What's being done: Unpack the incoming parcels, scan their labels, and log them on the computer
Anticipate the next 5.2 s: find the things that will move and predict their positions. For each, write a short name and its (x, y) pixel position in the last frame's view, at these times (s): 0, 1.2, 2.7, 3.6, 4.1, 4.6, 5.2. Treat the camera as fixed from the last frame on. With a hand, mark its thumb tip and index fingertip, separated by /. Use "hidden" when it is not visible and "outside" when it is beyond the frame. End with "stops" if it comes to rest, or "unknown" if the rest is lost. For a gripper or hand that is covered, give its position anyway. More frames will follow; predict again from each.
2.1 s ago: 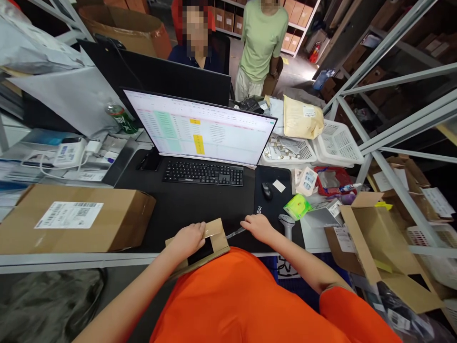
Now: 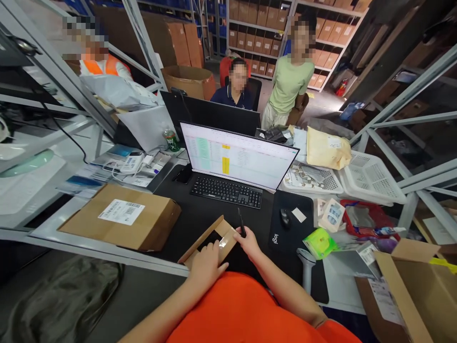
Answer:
small cardboard box: (210, 244) (212, 248) (210, 251) (210, 255) (209, 252) (206, 258) (204, 259)
black utility knife: (242, 225) (247, 253) (259, 241) (242, 261) stops
black pouch with gold logo: hidden (214, 243) (214, 249) (212, 251) (212, 248) (242, 221) (251, 245)
left hand: (222, 260)/(218, 243) (204, 260)/(214, 259) (205, 266)/(212, 265) (189, 276)/(194, 259) (191, 272)/(187, 259) (179, 278)/(186, 266) (177, 285)/(187, 274)
right hand: (232, 235)/(235, 233) (253, 265)/(250, 269) (267, 250)/(265, 244) (243, 267)/(241, 271) (227, 252)/(230, 242) (267, 230)/(271, 224) (264, 244)/(267, 236)

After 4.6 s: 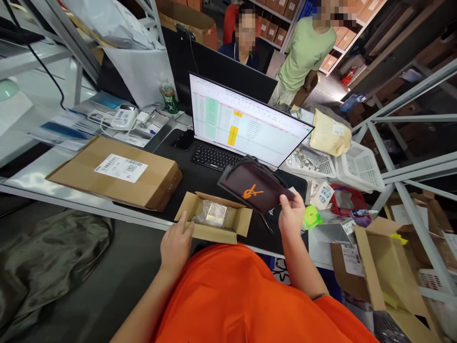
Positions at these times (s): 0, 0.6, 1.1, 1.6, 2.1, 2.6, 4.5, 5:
small cardboard box: (214, 218) (212, 220) (211, 223) (209, 224) (178, 195) (189, 182) stops
black pouch with gold logo: (253, 187) (251, 212) (247, 202) stops
pinkish bubble-wrapped packet: (214, 213) (212, 213) (226, 207) (240, 201) (256, 194) (246, 213) (240, 217) (235, 215)
clear bubble wrap sleeve: (210, 213) (207, 211) (222, 205) (237, 199) (253, 192) (246, 209) (236, 214) (232, 208)
left hand: (187, 232)/(193, 223) (186, 238)/(194, 230) (188, 239)/(197, 232) (185, 241)/(195, 235) (183, 222)/(184, 214) (212, 211)/(209, 199) unknown
right hand: (282, 195)/(284, 192) (265, 211)/(268, 205) unknown

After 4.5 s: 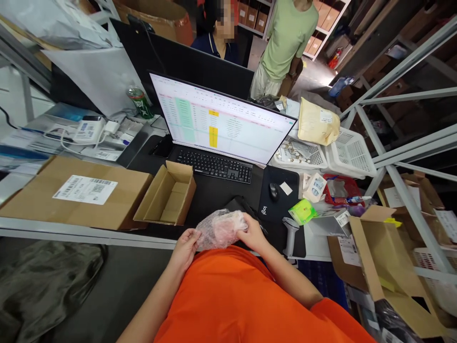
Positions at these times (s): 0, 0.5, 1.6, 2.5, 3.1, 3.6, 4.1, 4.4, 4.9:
pinkish bubble-wrapped packet: (226, 228) (223, 224) (215, 225) (221, 217) (227, 214) (233, 210) (237, 209) (232, 210) (234, 213)
clear bubble wrap sleeve: (216, 230) (215, 221) (218, 192) stops
small gold labelled item: hidden hidden (237, 214) (237, 220) (239, 218) (247, 213) (251, 214) (244, 215) (245, 217)
right hand: (238, 233)/(234, 218) (233, 229)/(235, 216) (242, 209)/(237, 213) (228, 222)/(230, 210) (230, 225)/(235, 202) (244, 217)/(246, 207) (247, 219)/(248, 211) (246, 220)/(245, 212) (248, 223)/(250, 214)

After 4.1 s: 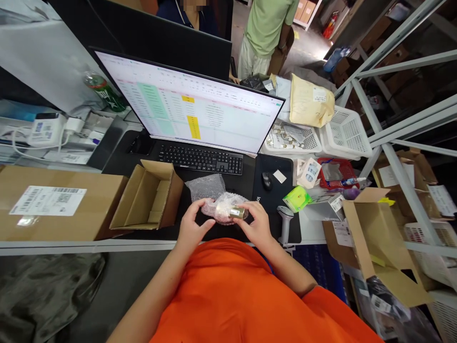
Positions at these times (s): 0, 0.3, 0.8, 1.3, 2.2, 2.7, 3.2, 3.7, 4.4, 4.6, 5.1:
pinkish bubble-wrapped packet: (222, 208) (217, 209) (219, 212) (221, 221) (204, 210) (202, 215) (195, 209) stops
small gold labelled item: (238, 212) (231, 214) (232, 216) (229, 224) (212, 212) (206, 216) (201, 211) (200, 214) (201, 213) (201, 212) (200, 208)
left hand: (214, 217)/(207, 203) (206, 208)/(206, 210) (208, 205)/(211, 204) (224, 227)/(223, 215) (203, 217)/(207, 211) (200, 221)/(200, 214) (192, 218)/(194, 210) (190, 220)/(192, 212) (195, 220)/(194, 213) (195, 220)/(193, 213) (198, 214)/(194, 210)
right hand: (233, 218)/(235, 209) (232, 219)/(231, 211) (235, 221)/(237, 212) (231, 230)/(231, 218) (277, 220)/(280, 220) (241, 185)/(237, 177) (228, 175)/(223, 171) (229, 174)/(224, 169) (223, 172)/(220, 167) (224, 172)/(223, 165) (279, 220)/(289, 217)

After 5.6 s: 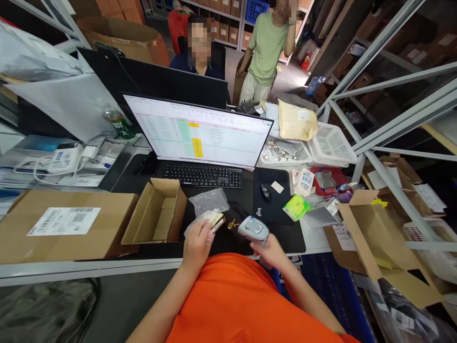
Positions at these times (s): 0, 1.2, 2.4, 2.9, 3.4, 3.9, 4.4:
pinkish bubble-wrapped packet: (205, 224) (205, 222) (204, 206) (205, 207) (206, 212) stops
small gold labelled item: (218, 223) (217, 222) (215, 206) (215, 209) hidden hidden hidden
grey barcode scanner: (255, 232) (281, 224) (284, 227) stops
left hand: (209, 231)/(213, 224) (207, 230)/(214, 222) (208, 216)/(212, 209) (209, 217)/(212, 207) (183, 239)/(161, 233) (147, 247)/(108, 250) (97, 232)/(77, 226)
right hand: (251, 242)/(249, 236) (276, 225)/(280, 222) (281, 231)/(285, 231) (281, 233)/(287, 230) (268, 222)/(275, 212) (260, 222)/(265, 213) (257, 224)/(259, 216)

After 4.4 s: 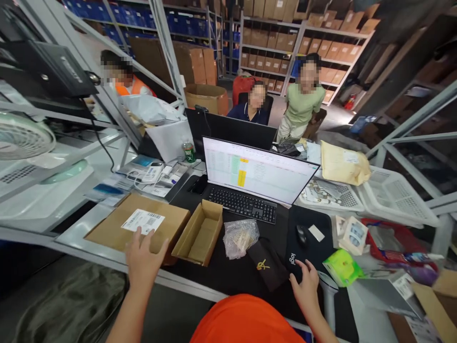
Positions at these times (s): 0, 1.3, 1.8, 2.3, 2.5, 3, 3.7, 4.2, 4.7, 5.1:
small cardboard box: (199, 233) (199, 233) (199, 233) (199, 233) (202, 231) (163, 210) (160, 209) stops
large cardboard parcel with white label: (140, 225) (135, 228) (123, 227) (110, 227) (105, 226) stops
right hand: (293, 272)/(295, 263) (293, 250)/(297, 244) (292, 250)/(295, 242) (301, 238)/(309, 233) (298, 235)/(308, 229) (297, 233)/(303, 227) stops

